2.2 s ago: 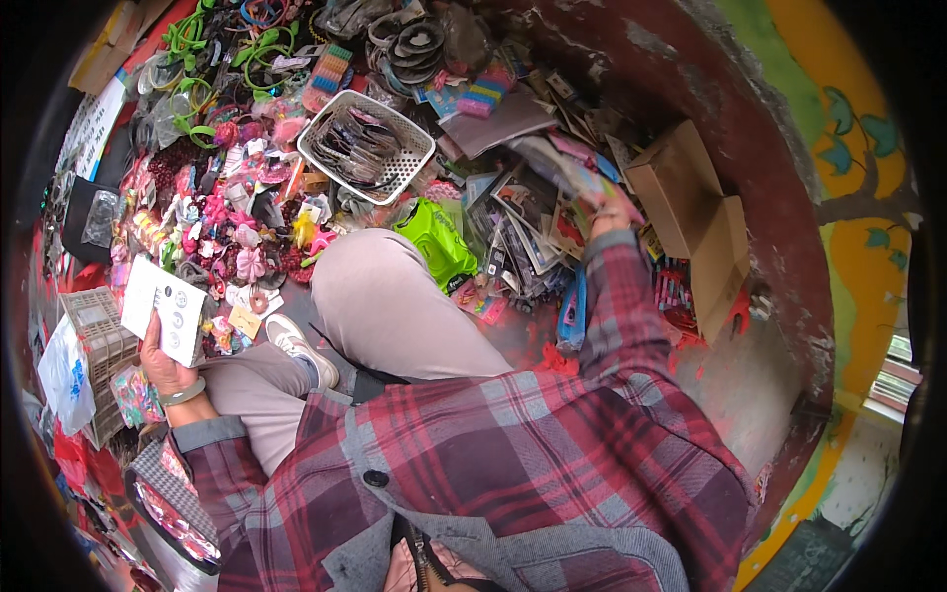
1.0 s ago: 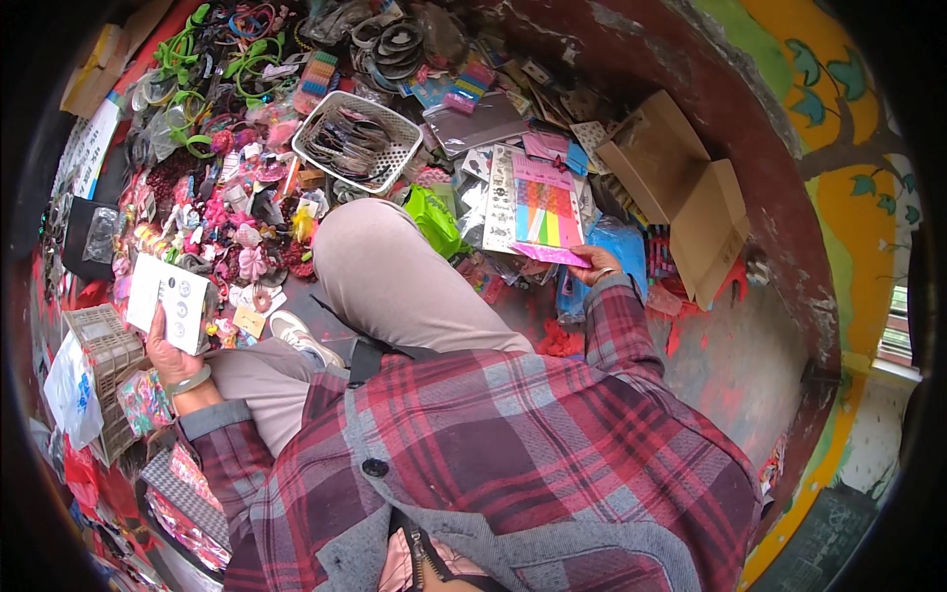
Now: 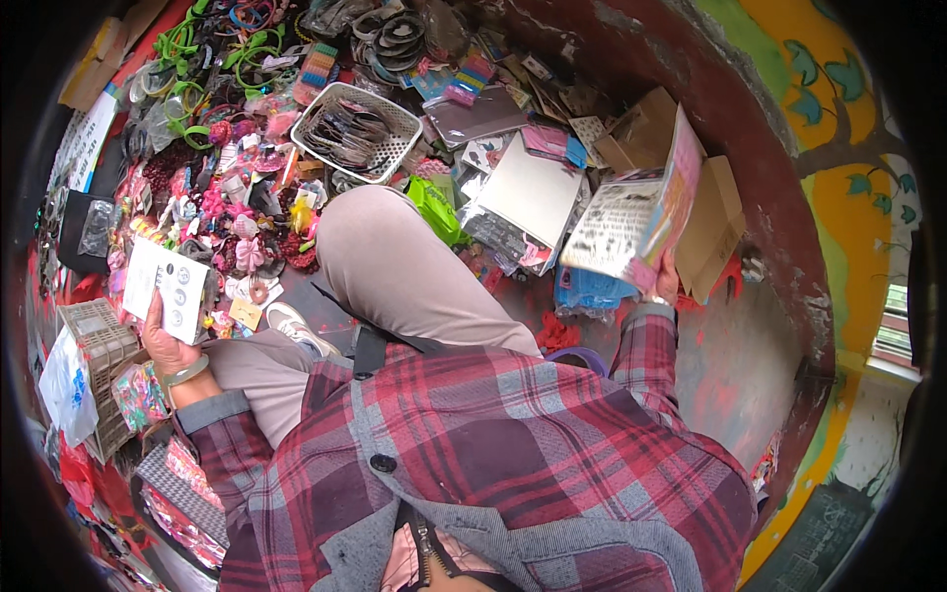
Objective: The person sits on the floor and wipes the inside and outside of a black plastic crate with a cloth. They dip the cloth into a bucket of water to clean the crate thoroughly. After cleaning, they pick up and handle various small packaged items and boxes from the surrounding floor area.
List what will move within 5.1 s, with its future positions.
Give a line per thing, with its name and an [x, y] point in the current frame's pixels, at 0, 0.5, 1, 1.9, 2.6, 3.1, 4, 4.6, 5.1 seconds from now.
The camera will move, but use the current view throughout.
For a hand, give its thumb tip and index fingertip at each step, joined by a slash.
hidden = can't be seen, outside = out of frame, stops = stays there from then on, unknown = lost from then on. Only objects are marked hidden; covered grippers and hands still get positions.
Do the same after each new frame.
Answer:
pink packet of rainbow paper strips: [669, 200] [573, 184] [551, 202] [575, 118] hidden hidden hidden hidden hidden
blue cartoon packet bundle: hidden hidden hidden hidden [527, 137] [503, 176] [518, 184] [581, 148] [535, 169]
stack of tattoo sticker sheets: hidden hidden hidden [545, 129] [562, 142] [532, 147] stops
right hand: [664, 251]/[652, 234] [584, 227]/[581, 222] [554, 228]/[557, 228] [613, 138]/[605, 132] [524, 173]/[532, 168] [504, 209]/[529, 187] [538, 200]/[553, 187] [596, 178]/[596, 176] [557, 189]/[563, 186]

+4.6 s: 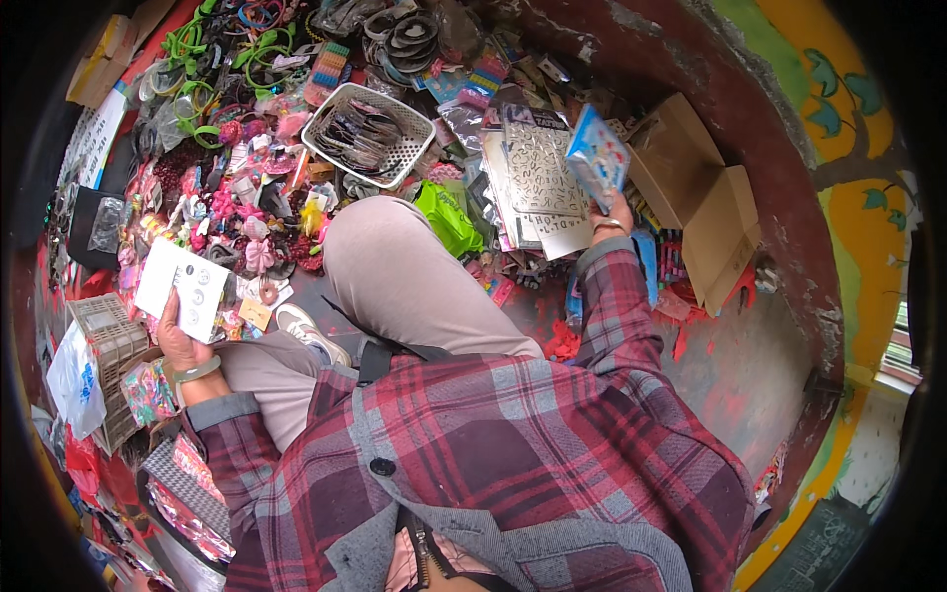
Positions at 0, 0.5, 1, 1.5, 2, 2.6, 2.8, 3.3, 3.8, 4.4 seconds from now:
blue cartoon packet bundle: [598, 155] [550, 175] [551, 156] [642, 141] [566, 206] [576, 195] [618, 133] [565, 195] [565, 191] [581, 99]
stack of tattoo sticker sheets: [539, 181] [539, 181] [539, 181] [539, 181] [539, 181] [539, 181] [539, 181] [539, 181] [524, 160] [511, 126]
right hand: [613, 187]/[612, 185] [573, 196]/[578, 192] [587, 169]/[580, 167] [647, 186]/[642, 166] [592, 224]/[599, 215] [605, 203]/[599, 200] [650, 163]/[644, 153] [588, 214]/[593, 208] [589, 213]/[591, 211] [608, 119]/[601, 105]

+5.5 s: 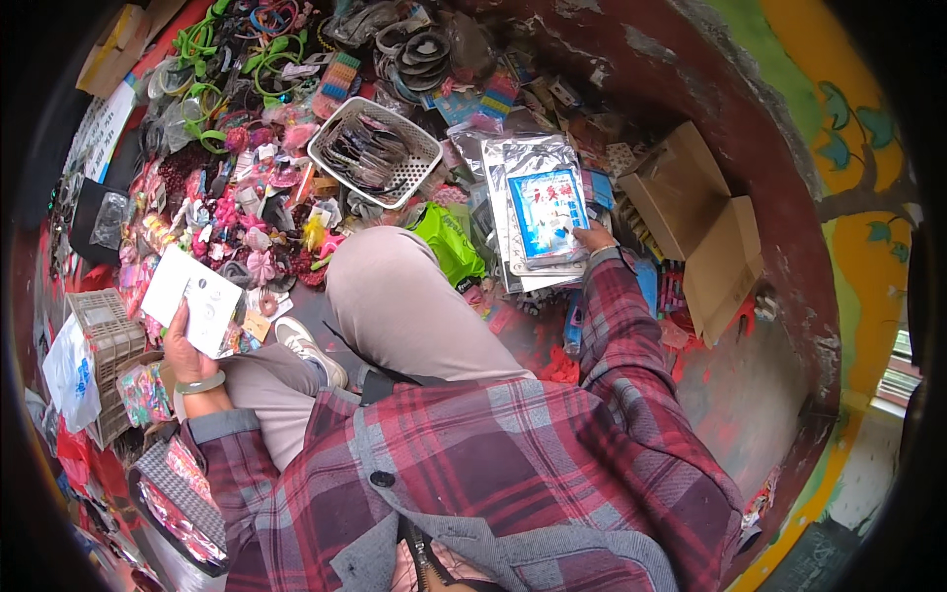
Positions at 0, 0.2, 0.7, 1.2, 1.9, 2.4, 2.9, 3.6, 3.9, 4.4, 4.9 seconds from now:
white printed cards: [191, 300] [189, 303] [184, 307] [181, 316] [183, 313] [183, 309] [184, 310] [190, 310] [190, 314] [191, 322] [190, 311]
blue cartoon packet bundle: [547, 213] [539, 210] [459, 186] [501, 197] [509, 209] [451, 176] [455, 198] [571, 227] [550, 228] stops
stack of tattoo sticker sheets: [528, 200] [523, 200] [451, 146] [492, 172] [500, 203] [437, 141] [444, 144] [552, 212] [519, 248] stops
dark grey sheet in clear plastic sleeve: [476, 142] [476, 142] [476, 142] [476, 142] [476, 142] [476, 142] [476, 142] [476, 142] [486, 138] [495, 135] [502, 97]
right hand: [571, 228]/[572, 226] [560, 225]/[566, 220] [486, 218]/[481, 197] [528, 211]/[524, 196] [522, 229]/[521, 220] [473, 215]/[472, 190] [487, 207]/[490, 184] [591, 252]/[604, 246] [497, 183]/[522, 158] [488, 156]/[495, 153] [564, 151]/[557, 140]

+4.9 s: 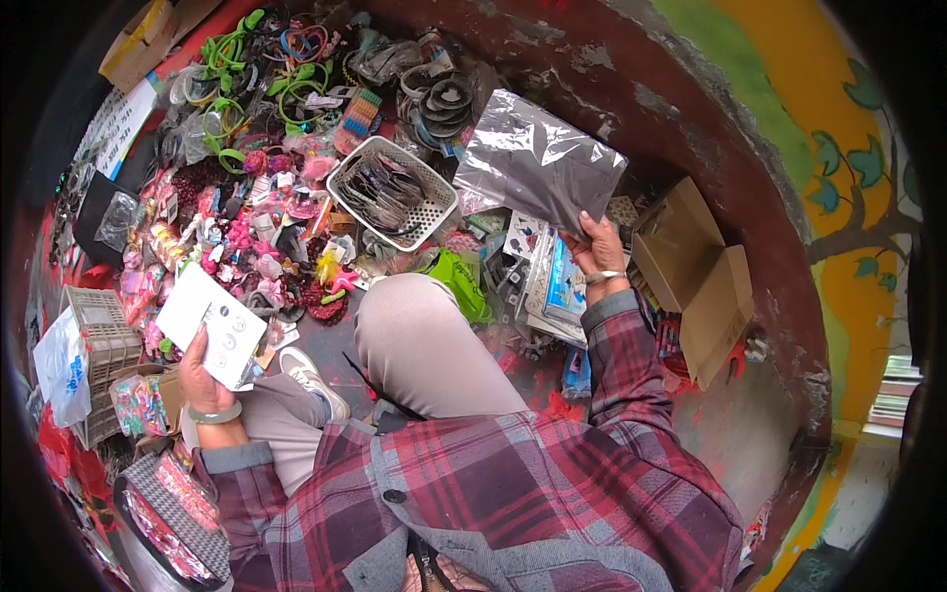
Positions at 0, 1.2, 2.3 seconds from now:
dark grey sheet in clear plastic sleeve: [539, 161] [509, 224] [523, 219]
left hand: [202, 328]/[208, 308] [207, 322]/[213, 299] [214, 317]/[219, 292]
right hand: [584, 212]/[577, 201] [567, 254]/[557, 226] [570, 256]/[565, 228]

